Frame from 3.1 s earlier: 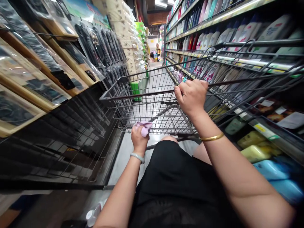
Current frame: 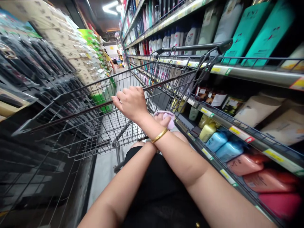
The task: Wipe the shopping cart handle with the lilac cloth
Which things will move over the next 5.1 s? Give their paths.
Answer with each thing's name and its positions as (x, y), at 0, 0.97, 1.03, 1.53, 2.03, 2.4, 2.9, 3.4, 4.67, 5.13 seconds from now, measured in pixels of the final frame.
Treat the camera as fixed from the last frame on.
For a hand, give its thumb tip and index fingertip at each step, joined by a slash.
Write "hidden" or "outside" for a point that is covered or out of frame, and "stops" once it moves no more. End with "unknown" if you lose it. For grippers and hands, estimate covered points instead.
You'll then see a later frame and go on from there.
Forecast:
lilac cloth: (167, 118) (179, 121) (180, 117) (133, 124) (113, 119) (94, 115) (101, 108) (84, 98) (103, 103) (114, 100)
dark wire shopping cart: (126, 114) (128, 111) (128, 112) (128, 111) (124, 110) (118, 110) (117, 107) (116, 99) (105, 105) (105, 108)
left hand: (172, 120)/(170, 115) (178, 120)/(179, 121) (178, 117)/(179, 117) (134, 121)/(134, 120) (109, 125)/(114, 123) (87, 116)/(87, 114) (95, 109)/(91, 112) (87, 95)/(91, 87) (71, 112)/(79, 123) (71, 115)/(78, 126)
right hand: (111, 97)/(120, 101) (114, 97)/(123, 100) (114, 97)/(123, 100) (115, 97)/(124, 101) (115, 98)/(125, 102) (113, 98)/(124, 103) (117, 92)/(126, 97) (83, 112)/(73, 93) (88, 108)/(95, 109) (95, 98)/(102, 98)

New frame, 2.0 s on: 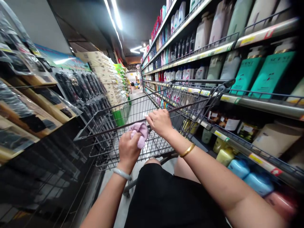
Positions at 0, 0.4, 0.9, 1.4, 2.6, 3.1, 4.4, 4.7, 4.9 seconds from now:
lilac cloth: (140, 133) (129, 128) (133, 124) (124, 115) (133, 120) (141, 118) (128, 139) (141, 128) (131, 135)
dark wire shopping cart: (150, 127) (145, 126) (144, 124) (144, 118) (135, 121) (135, 124) hidden hidden hidden
left hand: (137, 138)/(140, 136) (125, 128)/(124, 127) (129, 124)/(126, 126) (127, 113)/(128, 107) (113, 125)/(114, 133) (113, 127)/(114, 136) unknown
right hand: (146, 117)/(150, 120) (144, 117)/(150, 121) (146, 112)/(150, 116) (122, 126)/(119, 112) (122, 122)/(127, 124) (129, 116)/(133, 116) (128, 141)/(126, 137) (142, 132)/(141, 128) (133, 137)/(130, 133)

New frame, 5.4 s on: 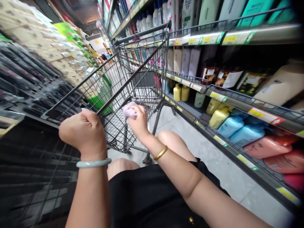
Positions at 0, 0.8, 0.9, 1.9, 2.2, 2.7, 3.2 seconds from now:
lilac cloth: (130, 111) (146, 111) (149, 110) (148, 110) (140, 109) (142, 112) (142, 113)
dark wire shopping cart: (119, 95) (125, 95) (125, 94) (121, 101) (116, 102) (113, 99) (113, 97)
left hand: (86, 113)/(93, 126) (88, 114)/(104, 120) (93, 114)/(105, 121) (126, 121)/(109, 124) (129, 116)/(109, 122) (130, 112)/(110, 119) (129, 111)/(109, 118)
right hand: (129, 116)/(126, 111) (146, 115)/(146, 110) (148, 114)/(148, 108) (147, 113)/(145, 108) (141, 114)/(140, 109) (141, 118)/(142, 114) (141, 119)/(142, 114)

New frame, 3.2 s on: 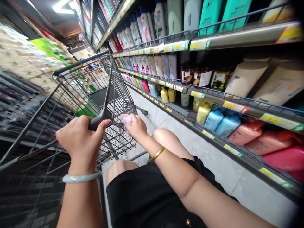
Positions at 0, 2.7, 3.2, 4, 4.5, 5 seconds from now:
lilac cloth: (126, 120) hidden (140, 98) (138, 97) (137, 93) (137, 97)
dark wire shopping cart: (90, 109) (96, 102) (99, 98) (105, 103) (105, 99) (108, 99)
left hand: (109, 120)/(89, 130) (128, 94)/(117, 98) (129, 88)/(125, 89) (103, 105)/(96, 118) (113, 97)/(109, 111) (101, 106)/(96, 114)

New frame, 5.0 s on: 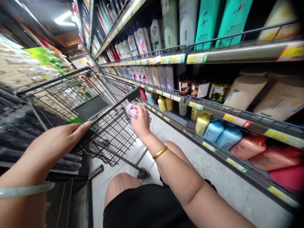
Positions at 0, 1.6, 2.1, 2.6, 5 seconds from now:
lilac cloth: (133, 111) (123, 122) (133, 119) (147, 110) hidden
dark wire shopping cart: (100, 115) (100, 110) (102, 113) (97, 108) hidden
left hand: (91, 124)/(85, 133) (118, 106)/(112, 119) (100, 112)/(99, 127) (91, 119)/(97, 134) unknown
right hand: (134, 116)/(131, 110) (123, 125)/(121, 120) (134, 122)/(132, 117) (147, 113)/(143, 110) unknown

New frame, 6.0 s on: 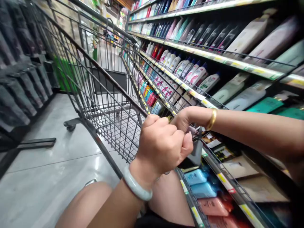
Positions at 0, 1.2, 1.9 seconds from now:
lilac cloth: (192, 132) (205, 147) (201, 154)
dark wire shopping cart: (116, 108) (154, 100) (188, 111)
left hand: (188, 134)/(177, 145) (188, 134)/(181, 150) (197, 131)/(182, 145)
right hand: (173, 144)/(170, 136) (209, 165)/(210, 160) (193, 168)/(197, 157)

